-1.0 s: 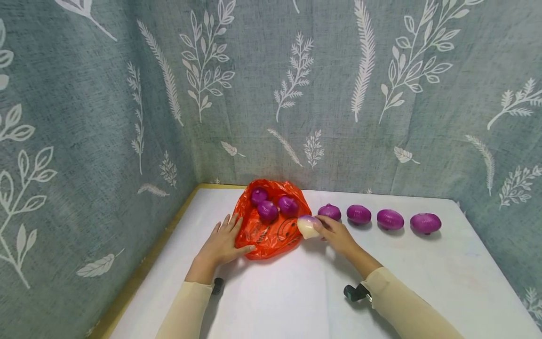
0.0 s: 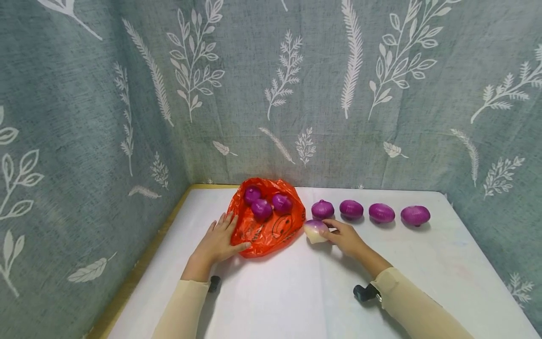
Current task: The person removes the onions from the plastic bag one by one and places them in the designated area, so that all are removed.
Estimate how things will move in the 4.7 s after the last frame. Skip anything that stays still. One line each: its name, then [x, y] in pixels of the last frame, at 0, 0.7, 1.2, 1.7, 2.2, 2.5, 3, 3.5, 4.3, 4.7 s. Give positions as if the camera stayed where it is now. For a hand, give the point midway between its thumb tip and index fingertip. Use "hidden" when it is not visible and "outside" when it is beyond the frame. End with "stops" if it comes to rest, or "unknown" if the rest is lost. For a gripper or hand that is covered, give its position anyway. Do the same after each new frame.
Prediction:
pale purple and white onion: [316, 232] [323, 238] [325, 237] [326, 238] [324, 238] stops
right hand: [314, 226] [321, 230] [321, 231] [323, 233] [322, 237] [321, 237] [320, 236] [318, 227] [292, 215] [281, 209]

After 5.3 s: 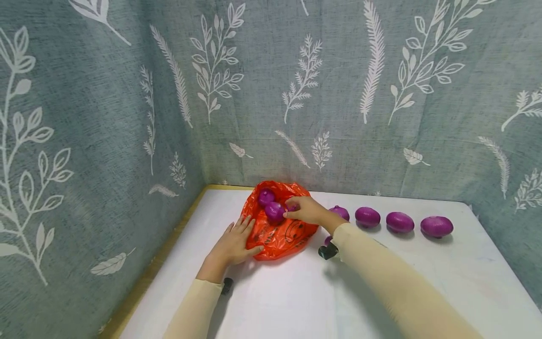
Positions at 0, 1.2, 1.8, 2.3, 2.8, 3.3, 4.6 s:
purple onion: [274, 212] [271, 212] [272, 218] [276, 222] [281, 225] [293, 223] [327, 222]
right hand: [277, 208] [260, 211] [263, 216] [266, 218] [271, 221] [283, 219] [315, 220]

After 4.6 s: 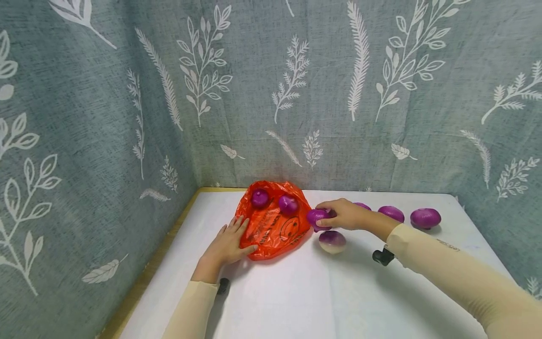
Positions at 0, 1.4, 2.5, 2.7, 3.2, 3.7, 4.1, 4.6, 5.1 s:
purple onion: [319, 219] [354, 217] [364, 233] [365, 236] [369, 241] stops
right hand: [308, 218] [344, 215] [356, 229] [357, 232] [360, 237] stops

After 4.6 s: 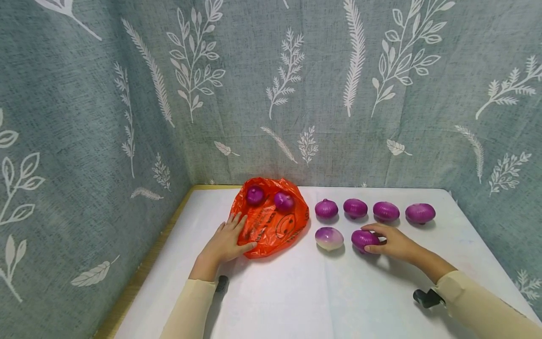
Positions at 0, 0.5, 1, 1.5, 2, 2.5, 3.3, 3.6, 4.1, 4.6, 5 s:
right hand: [355, 237] [355, 236] [352, 237] [352, 237] [352, 237] [346, 229] [308, 224] [300, 220] [289, 214] [280, 206] [273, 202]

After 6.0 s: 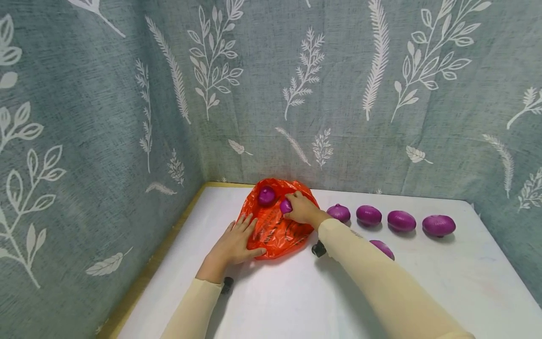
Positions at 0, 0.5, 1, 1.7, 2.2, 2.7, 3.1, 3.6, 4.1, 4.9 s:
purple onion: [288, 206] [287, 207] [287, 208] [287, 209] [288, 210] [291, 211] [298, 208] [312, 208] [325, 210] [349, 210]
right hand: [278, 205] [276, 207] [276, 207] [277, 207] [277, 209] [280, 210] [286, 207] [298, 208] [313, 208] [337, 209]

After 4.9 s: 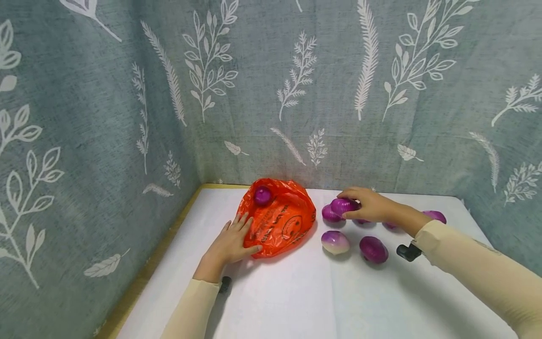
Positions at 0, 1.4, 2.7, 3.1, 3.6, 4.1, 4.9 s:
purple onion: [343, 207] [377, 220] [401, 239] [406, 242] [411, 247] stops
right hand: [332, 206] [365, 220] [388, 237] [392, 241] [397, 244] stops

